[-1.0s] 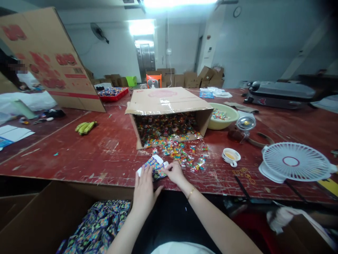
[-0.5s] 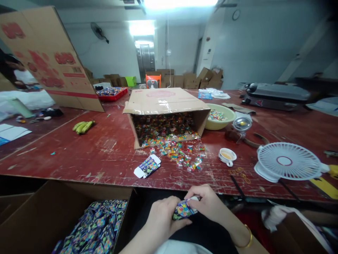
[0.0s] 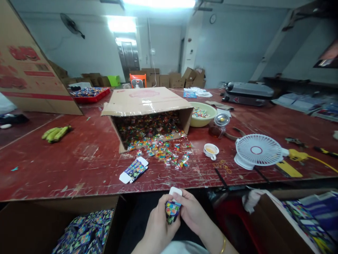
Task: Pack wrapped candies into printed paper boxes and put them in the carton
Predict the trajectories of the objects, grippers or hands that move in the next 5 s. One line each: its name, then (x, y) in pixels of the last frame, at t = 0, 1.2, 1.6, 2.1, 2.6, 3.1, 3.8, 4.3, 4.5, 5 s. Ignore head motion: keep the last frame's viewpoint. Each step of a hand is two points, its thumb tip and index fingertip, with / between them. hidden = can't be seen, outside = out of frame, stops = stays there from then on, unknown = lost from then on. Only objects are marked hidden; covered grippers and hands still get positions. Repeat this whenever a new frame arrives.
printed purple paper box: (172, 208) (156, 199) (155, 205) (169, 195) (173, 195) (170, 198) hidden hidden hidden hidden
printed purple paper box: (134, 170) (134, 170) (134, 170) (134, 170) (134, 170) (134, 170) (134, 170) (139, 167) (144, 172) (169, 215)
wrapped orange candy: hidden (178, 165) (181, 178) (183, 181) hidden hidden hidden hidden hidden hidden
left hand: (176, 215)/(173, 197) (154, 189)/(154, 187) (157, 188)/(160, 189) (176, 201)/(169, 189) (180, 201)/(171, 182) (177, 204)/(166, 180) (120, 217)/(108, 199) (144, 176)/(135, 167) (149, 182)/(141, 170) (167, 227)/(170, 205)
right hand: (174, 193)/(172, 193) (175, 179)/(174, 169) (181, 179)/(179, 176) (185, 174)/(188, 176) (178, 183)/(179, 189) (175, 192)/(170, 185) (165, 197)/(163, 189) (164, 207)/(162, 206) (166, 199)/(165, 192) (170, 209)/(171, 206)

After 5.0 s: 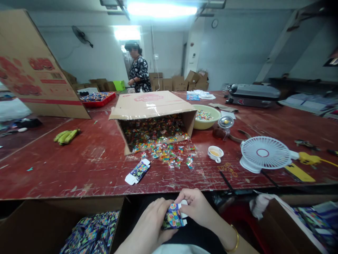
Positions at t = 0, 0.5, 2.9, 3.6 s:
printed purple paper box: (174, 217) (177, 207) hidden (173, 193)
wrapped colorful candy: hidden hidden (189, 166) (185, 181)
left hand: (172, 228)/(175, 207) (181, 213)/(174, 193) unknown
right hand: (175, 210)/(176, 207) (179, 192)/(179, 194) (184, 166)/(186, 161) (186, 179)/(186, 175)

